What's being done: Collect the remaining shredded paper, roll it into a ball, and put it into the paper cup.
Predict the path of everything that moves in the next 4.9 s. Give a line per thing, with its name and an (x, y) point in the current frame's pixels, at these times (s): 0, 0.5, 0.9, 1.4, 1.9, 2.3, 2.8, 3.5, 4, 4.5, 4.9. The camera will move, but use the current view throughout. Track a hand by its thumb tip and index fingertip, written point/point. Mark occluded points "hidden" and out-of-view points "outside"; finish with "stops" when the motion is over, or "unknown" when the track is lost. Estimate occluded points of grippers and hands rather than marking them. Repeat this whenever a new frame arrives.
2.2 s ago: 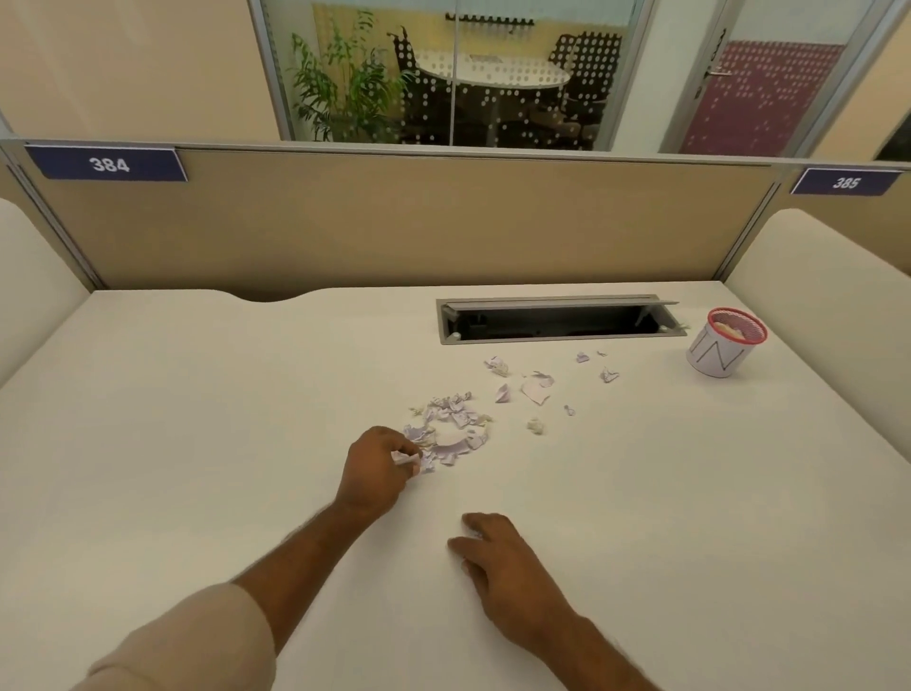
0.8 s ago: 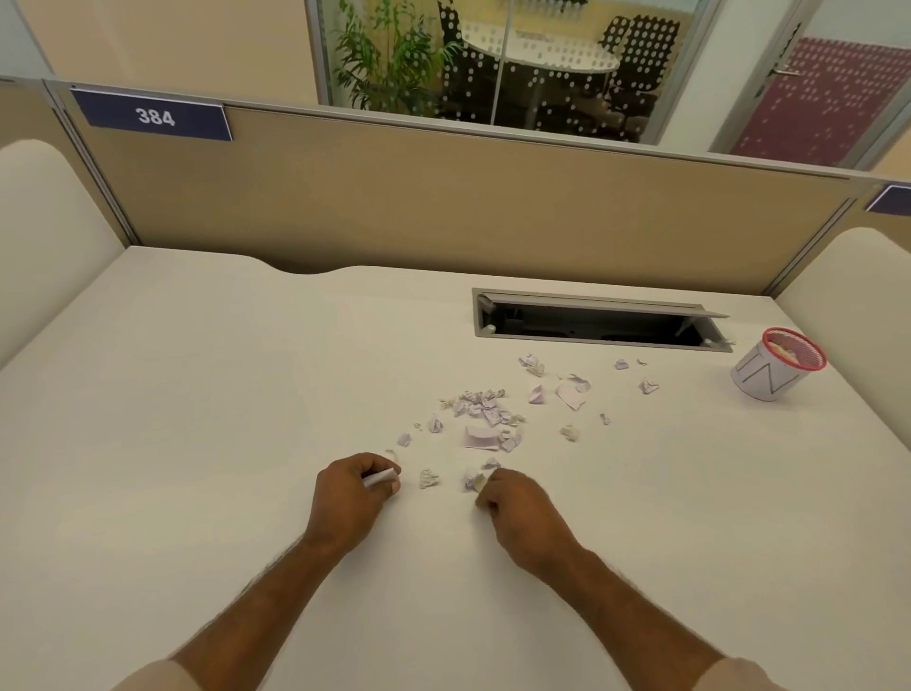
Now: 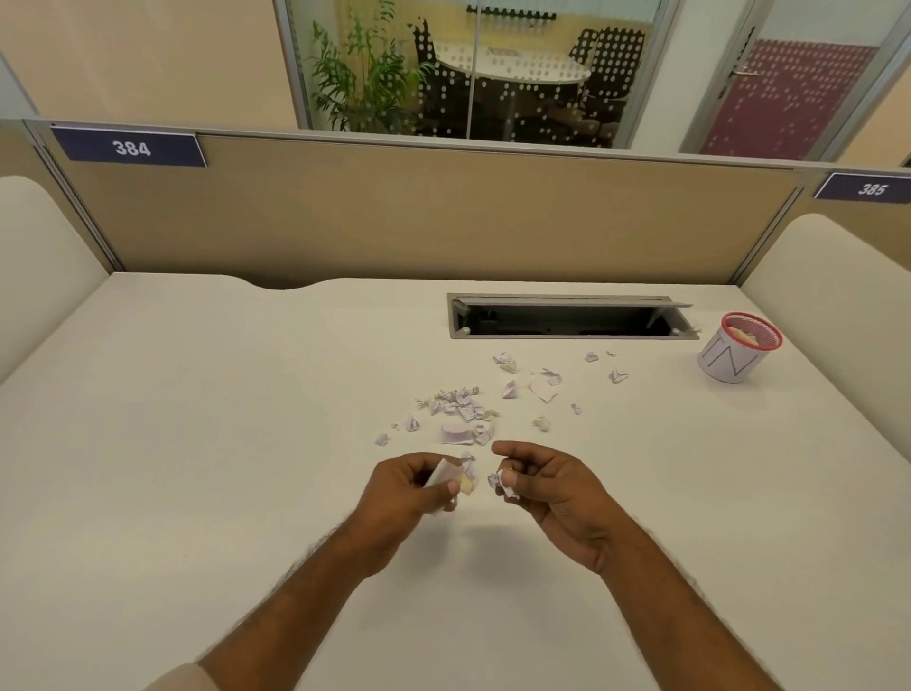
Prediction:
bunch of torn paper scraps: (450, 476) (523, 481) (595, 481) (705, 430) (784, 314) (746, 327) stops
bunch of torn paper scraps: (458, 415) (458, 415) (458, 415) (458, 415) (458, 415) (458, 415) (458, 415) (458, 415) (466, 423) (442, 435) (511, 435)
left hand: (457, 485)/(460, 469) (542, 501)/(542, 476) (624, 506)/(618, 438) (603, 487)/(552, 427) (595, 481)/(543, 429) (592, 478)/(545, 429) (558, 471)/(550, 454) (474, 454)/(480, 447) (460, 436)/(469, 430) (436, 435)/(436, 424) (490, 431)/(493, 424)
right hand: (501, 480)/(490, 451) (535, 470)/(517, 472) (585, 463)/(577, 459) (707, 421)/(690, 410) (787, 306)/(783, 297) (754, 306)/(742, 305) (774, 313)/(754, 305) (609, 403)/(606, 389) (518, 404)/(508, 384) (485, 422)/(473, 420) (539, 431)/(537, 422)

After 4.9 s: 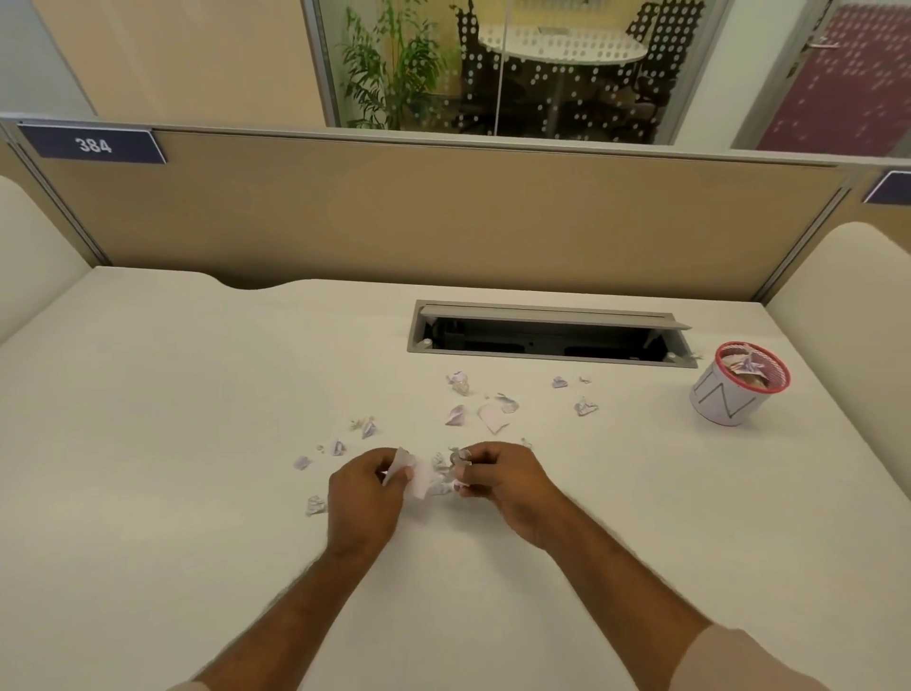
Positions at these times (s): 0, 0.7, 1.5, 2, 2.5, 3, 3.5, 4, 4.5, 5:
bunch of torn paper scraps: (431, 473) (526, 489) (767, 389) (735, 355) (743, 372) stops
left hand: (406, 467)/(410, 459) (540, 487)/(537, 484) (524, 544)/(497, 481) (525, 543)/(496, 482) (576, 509)/(549, 455) (587, 506)/(562, 453) (586, 506)/(560, 457) (587, 507)/(560, 456) (558, 516)/(532, 474) (383, 507)/(341, 459)
right hand: (456, 473)/(455, 464) (525, 458)/(501, 472) (758, 373)/(761, 374) (751, 338)/(744, 338) (779, 342)/(774, 336) (729, 366)/(729, 359) (723, 376)/(731, 360) (748, 370)/(727, 363) (681, 414)/(665, 406) (524, 489)/(515, 477)

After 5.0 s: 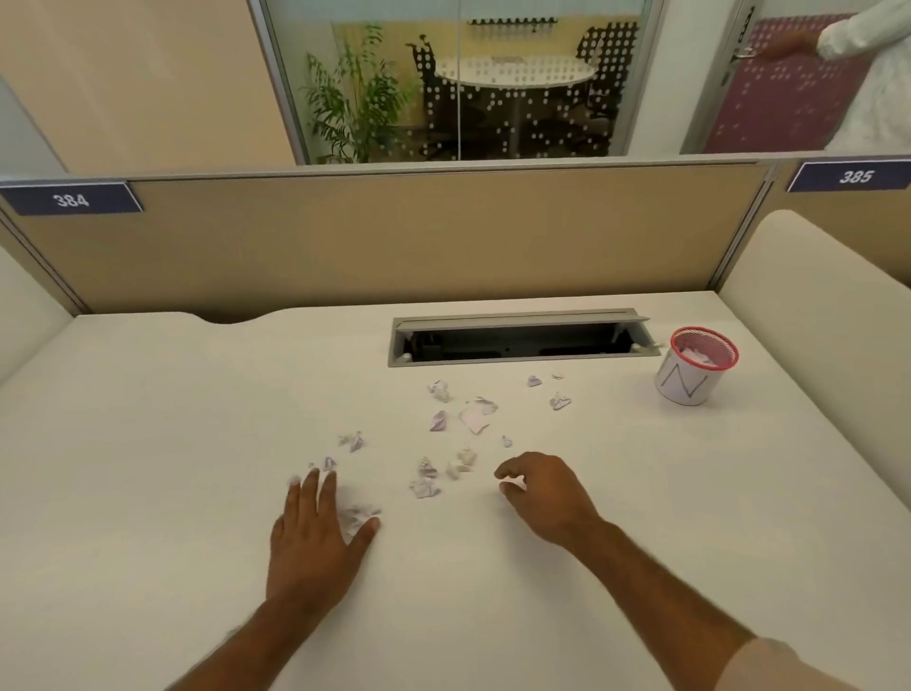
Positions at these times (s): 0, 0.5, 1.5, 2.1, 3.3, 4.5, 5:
bunch of crumpled paper scraps: (359, 517) (367, 515) (393, 496) (418, 477) (617, 393) (689, 351) (689, 351)
small wad of paper scraps: (343, 449) (343, 449) (343, 449) (343, 449) hidden (371, 480) (353, 456)
left hand: (373, 512)/(330, 472) (351, 524)/(361, 515) (362, 501)/(375, 500) (407, 473)/(417, 466) (383, 462)/(374, 449) (396, 469)/(378, 477) (354, 457)/(363, 455)
right hand: (505, 482)/(496, 471) (414, 490)/(432, 443) (405, 489)/(402, 480) (400, 467)/(385, 465) (603, 369)/(597, 380) (699, 314)/(699, 315) (675, 326)/(657, 319)

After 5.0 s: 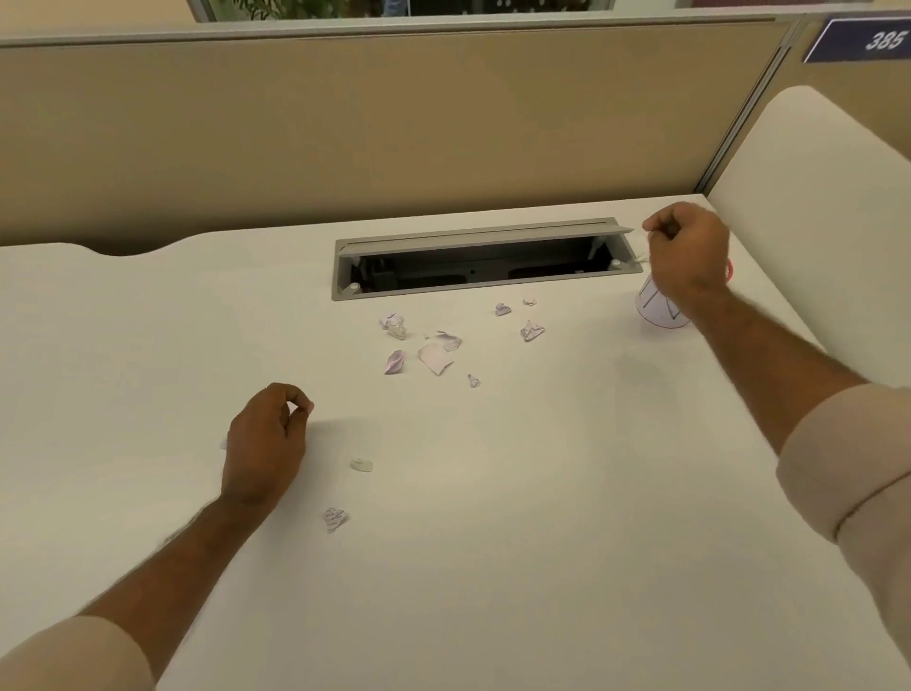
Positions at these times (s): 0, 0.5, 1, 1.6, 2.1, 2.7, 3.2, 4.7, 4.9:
small wad of paper scraps: (296, 409) (256, 432) (296, 471) (277, 470) hidden hidden hidden (466, 468) (494, 469)
left hand: (297, 412)/(304, 411) (249, 428)/(248, 438) (304, 478)/(303, 452) (277, 480)/(282, 449) (265, 433)/(267, 442) (288, 424)/(290, 425) (411, 455)/(431, 458) (470, 485)/(469, 486) (453, 454)/(456, 462)
right hand: (668, 239)/(647, 230) (489, 381)/(469, 376) (322, 511)/(318, 485) (386, 485)/(364, 482) (380, 455)/(362, 448) (375, 450)/(373, 429) (385, 439)/(396, 430) (453, 441)/(444, 451) (493, 421)/(488, 445)

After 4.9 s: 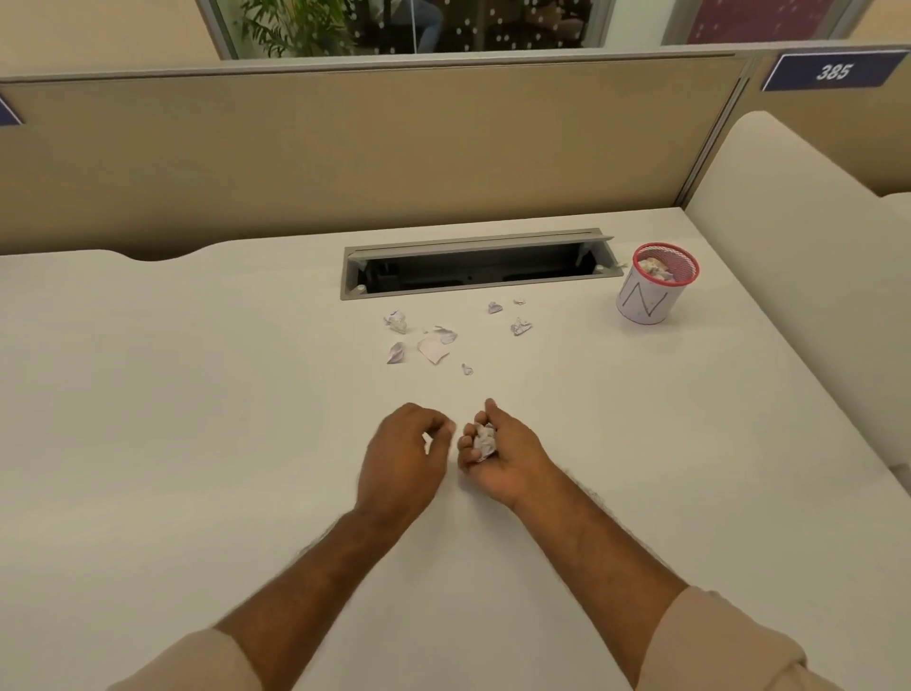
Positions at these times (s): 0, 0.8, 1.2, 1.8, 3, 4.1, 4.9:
small wad of paper scraps: (484, 442) (681, 238) (656, 265) stops
bunch of white and lilac paper scraps: (430, 338) (430, 338) (430, 338) (430, 338) (444, 338) (441, 367) (462, 369)
left hand: (446, 425)/(449, 432) (399, 414)/(374, 373) (399, 412)/(373, 372) (399, 412)/(374, 373) (427, 354)/(412, 322) (382, 386)/(397, 375) (456, 351)/(451, 343)
right hand: (484, 400)/(478, 419) (686, 227)/(690, 223) (672, 235)/(660, 237) (663, 257)/(673, 248) (519, 336)/(506, 329) (497, 355)/(489, 332) (463, 379)/(467, 374)

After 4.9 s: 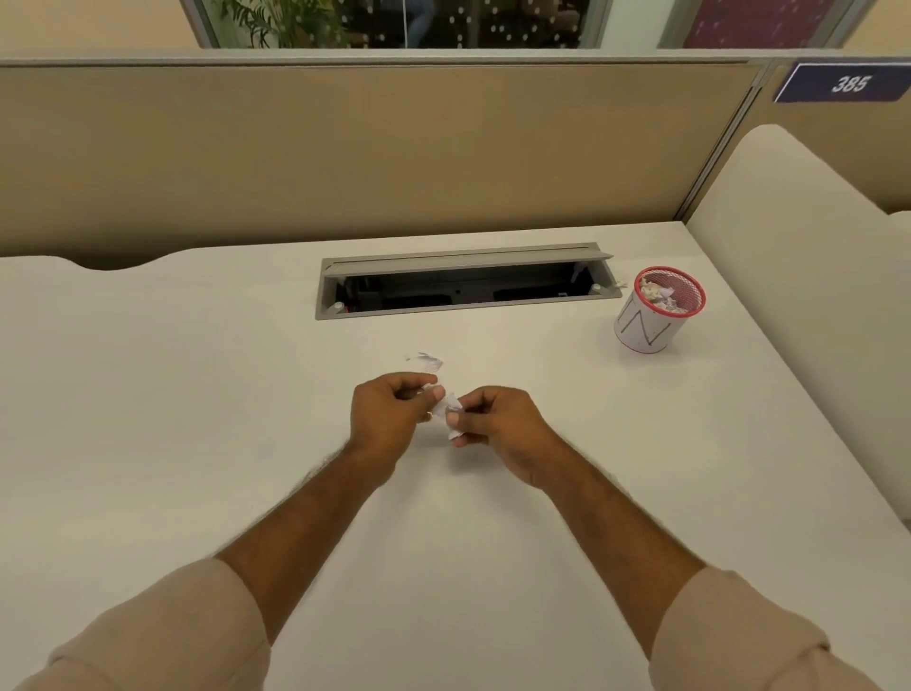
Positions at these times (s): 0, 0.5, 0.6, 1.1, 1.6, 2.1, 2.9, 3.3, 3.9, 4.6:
bunch of white and lilac paper scraps: (446, 407) (502, 447) (508, 443) (641, 308) (660, 294) stops
left hand: (440, 389)/(434, 379) (495, 420)/(511, 422) (490, 416)/(501, 416) (384, 427)/(349, 377) (390, 425)/(352, 376) stops
right hand: (447, 421)/(452, 415) (496, 424)/(478, 417) (494, 422)/(487, 414) (628, 312)/(627, 296) (655, 265)/(661, 259) (657, 296)/(645, 289) (639, 287)/(646, 283) (655, 297)/(654, 288) (647, 302)/(667, 292) (428, 363)/(438, 325)

